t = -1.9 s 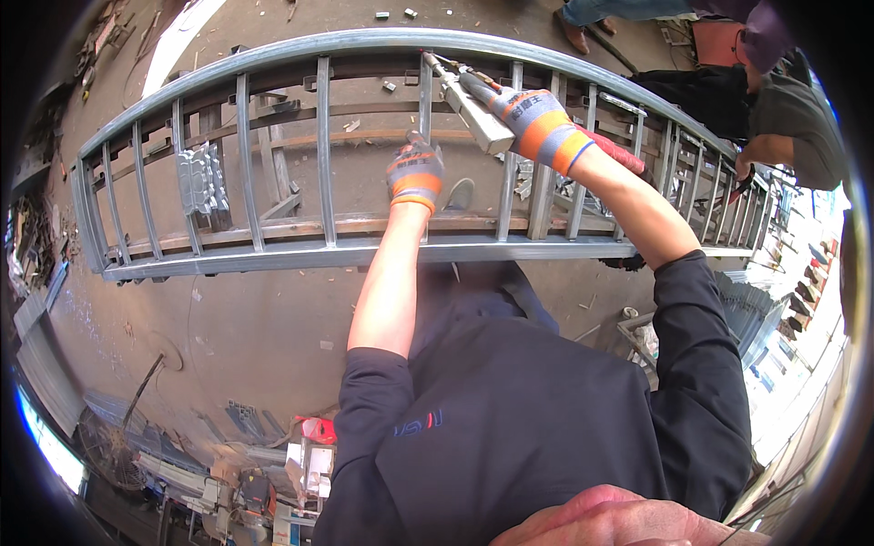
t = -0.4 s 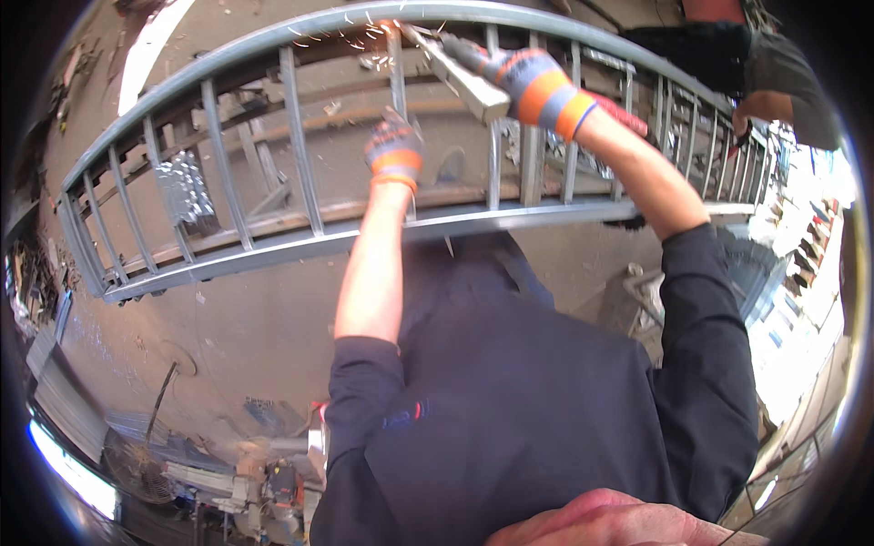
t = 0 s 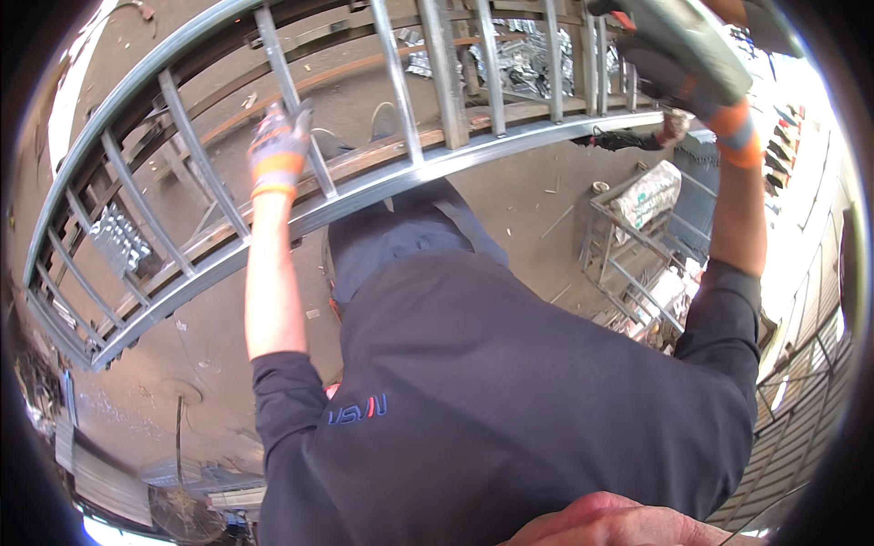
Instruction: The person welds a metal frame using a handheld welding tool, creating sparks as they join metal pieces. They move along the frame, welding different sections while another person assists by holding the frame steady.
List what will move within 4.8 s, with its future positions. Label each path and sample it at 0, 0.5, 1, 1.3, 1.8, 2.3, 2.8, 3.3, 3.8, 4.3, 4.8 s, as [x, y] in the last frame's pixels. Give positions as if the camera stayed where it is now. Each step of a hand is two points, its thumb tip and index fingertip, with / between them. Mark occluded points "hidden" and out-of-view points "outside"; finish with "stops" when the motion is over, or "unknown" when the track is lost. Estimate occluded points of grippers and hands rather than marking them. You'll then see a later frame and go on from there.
handheld welding gun: [690, 44] [564, 83] [481, 111] [480, 111] [482, 113] [484, 114] [489, 113] [488, 104] [392, 136] [387, 147] [391, 136]
left hand: [309, 109]/[280, 110] [311, 169]/[288, 145] [298, 186]/[278, 170] [298, 186]/[279, 168] [295, 189]/[279, 170] [294, 188]/[278, 170] [294, 190]/[277, 171] [256, 202]/[236, 188] [228, 219]/[210, 207] [231, 227]/[219, 216] [233, 224]/[223, 212]
right hand: [630, 72]/outside [605, 121]/[562, 84] [514, 128]/[485, 120] [512, 129]/[482, 121] [518, 131]/[482, 117] [524, 130]/[485, 115] [527, 131]/[492, 114] [520, 128]/[475, 106] [426, 158]/[386, 150] [416, 163]/[379, 148] [428, 148]/[389, 140]

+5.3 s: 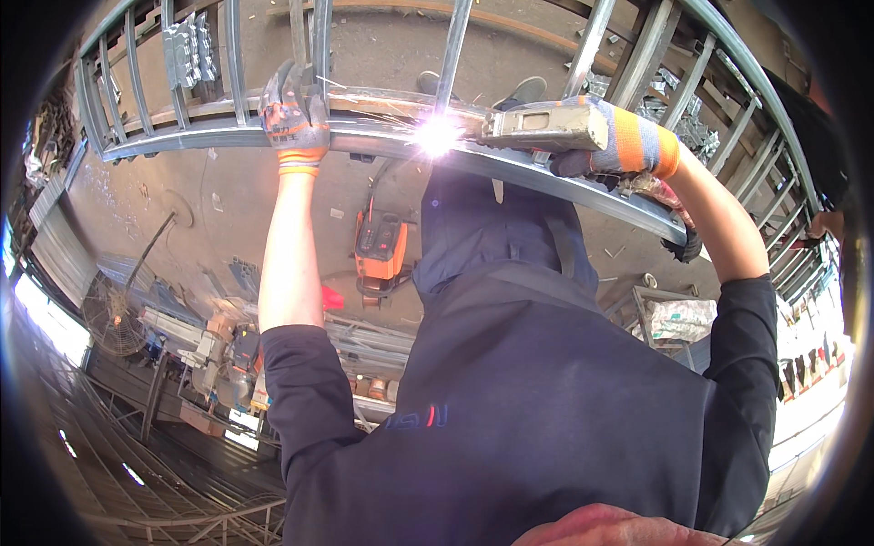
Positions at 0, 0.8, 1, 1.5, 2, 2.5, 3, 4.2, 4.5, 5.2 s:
handheld welding gun: [542, 127] [446, 139] [408, 90] [408, 92] [404, 95] [414, 97] [415, 102] [292, 91] [299, 94] [309, 94]
left hand: [318, 94]/[303, 68] [218, 88]/[195, 81] [220, 88]/[191, 81] [217, 88]/[191, 79] [214, 89]/[190, 77] [213, 89]/[189, 79] [212, 90]/[186, 79] [149, 106]/[133, 102] stops
right hand: [564, 169]/[537, 136] [459, 204]/[410, 111] [430, 129]/[406, 93] [425, 135]/[403, 111] [420, 136]/[394, 111] [430, 139]/[401, 111] [427, 139]/[396, 104] [298, 129]/[294, 109] [309, 126]/[296, 102] [322, 121]/[307, 96]

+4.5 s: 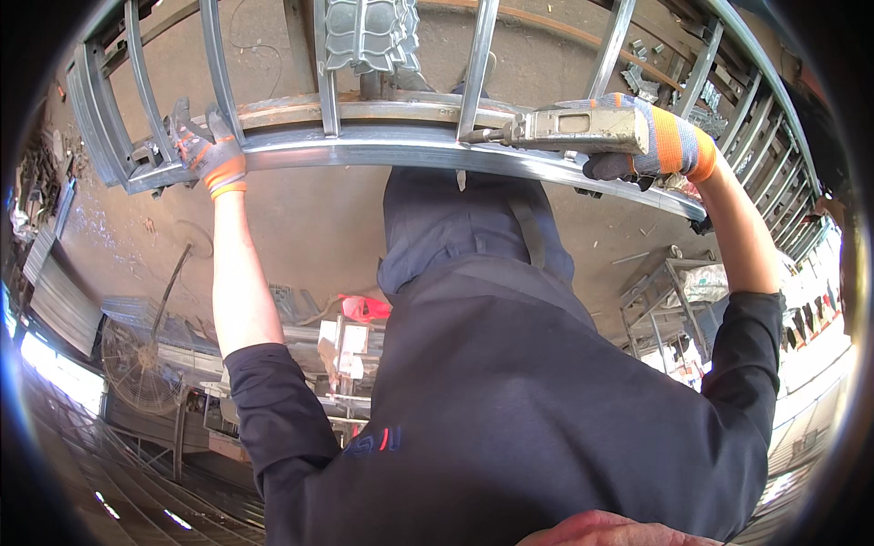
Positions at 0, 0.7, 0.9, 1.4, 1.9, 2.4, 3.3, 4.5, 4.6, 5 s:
handheld welding gun: [578, 130] [581, 131] [584, 132] [594, 140] [522, 212] [409, 111] [397, 354] [259, 307] [241, 312] [123, 222]
decorative stamped metal plate: [363, 30] [363, 30] [363, 30] [363, 30] [363, 30] [363, 30] [381, 7] [148, 206] [141, 198] [141, 76]
left hand: [215, 104]/[186, 101] [216, 106]/[188, 100] [214, 106]/[186, 100] [214, 109]/[186, 102] [186, 123]/[163, 116] [194, 125]/[171, 122] [400, 54]/outside [153, 221]/[172, 187] [143, 208]/[163, 173] [154, 73]/[158, 64]
right hand: [600, 171]/[568, 136] [604, 166]/[578, 132] [606, 168]/[581, 136] [613, 177]/[590, 132] [521, 253]/[502, 163] [448, 169]/[392, 115] [368, 326]/[415, 309] [246, 311]/[254, 287] [230, 316]/[238, 293] [133, 267]/[127, 239]

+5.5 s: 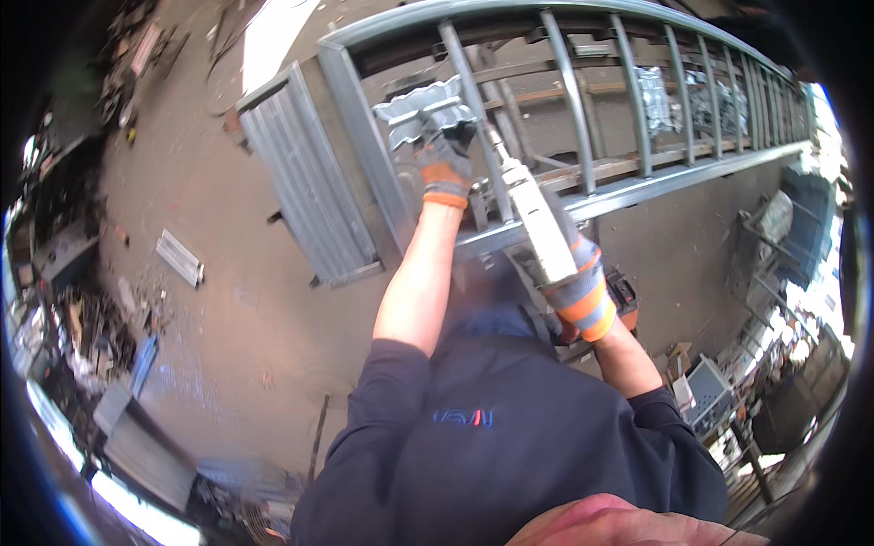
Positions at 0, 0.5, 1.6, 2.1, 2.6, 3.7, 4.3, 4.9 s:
handheld welding gun: [537, 221] [470, 232] [477, 197] [474, 181] [471, 178] [474, 176] [476, 176] [486, 232]
left hand: [426, 115]/[435, 108] [433, 127]/[454, 123] [441, 119]/[463, 133] [446, 120]/[456, 131] [446, 121]/[457, 138] [448, 117]/[463, 133] [446, 125]/[465, 132] [437, 119]/[454, 121]
right hand: [532, 258]/[527, 218] [467, 275]/[485, 213] [470, 229]/[478, 178] [469, 213]/[475, 168] [465, 208]/[473, 165] [463, 207]/[473, 162] [463, 210]/[474, 166] [473, 260]/[485, 219]

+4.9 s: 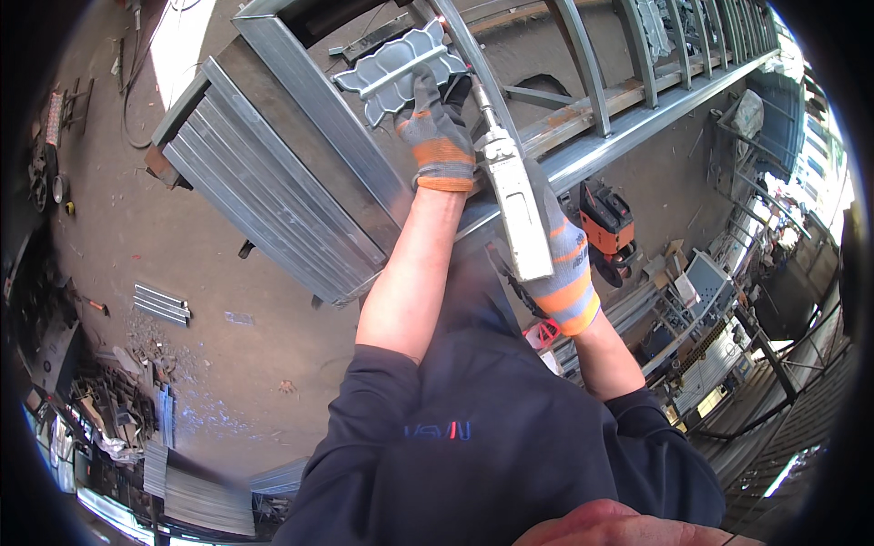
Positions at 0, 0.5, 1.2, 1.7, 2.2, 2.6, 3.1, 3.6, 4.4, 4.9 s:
handheld welding gun: [516, 207] [508, 201] [509, 202] [508, 203] [509, 202] [526, 216] [473, 148] [471, 154] [466, 166] [462, 169]
left hand: [414, 75]/[432, 73] [462, 124]/[468, 119] [480, 141]/[474, 126] [455, 130]/[472, 127] [458, 131]/[476, 128] [395, 130]/[417, 106] [372, 133]/[417, 104] [385, 136]/[416, 106] [421, 136]/[425, 113] [421, 143]/[423, 118]
right hand: [507, 242]/[514, 194] [494, 241]/[507, 190] [491, 241]/[503, 194] [492, 238]/[501, 190] [493, 239]/[502, 193] [515, 255]/[514, 203] [480, 199]/[459, 143] [480, 204]/[461, 145] [482, 212]/[464, 159] [478, 211]/[461, 160]

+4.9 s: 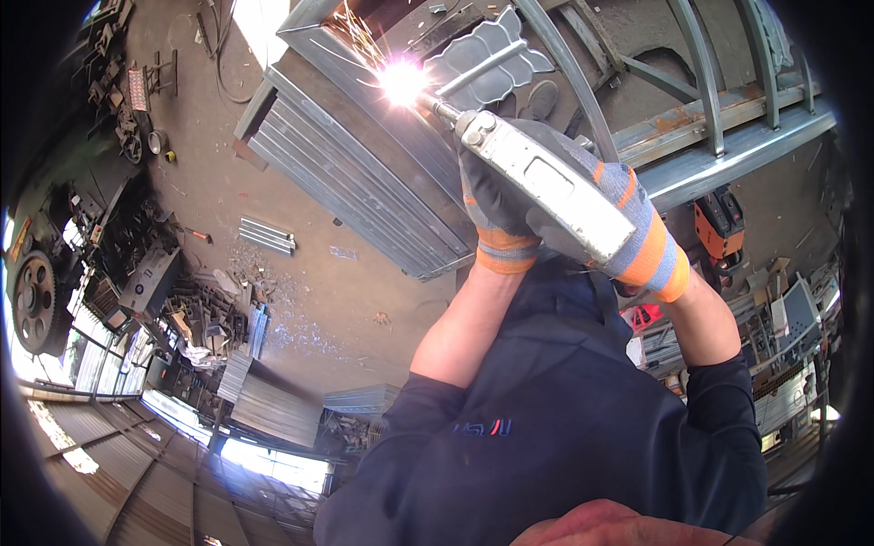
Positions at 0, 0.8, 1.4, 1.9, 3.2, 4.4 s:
handheld welding gun: [544, 183] [598, 216] [588, 219] [584, 219] [579, 227] [584, 185]
left hand: [499, 153]/[508, 117] [516, 188]/[528, 146] [541, 211]/[528, 168] [521, 207]/[526, 169] [517, 220]/[523, 178] [523, 206]/[512, 147]
right hand: [555, 230]/[542, 174] [590, 265]/[581, 199] [582, 265]/[574, 197] [581, 268]/[570, 195] [581, 272]/[573, 204] [579, 241]/[565, 176]

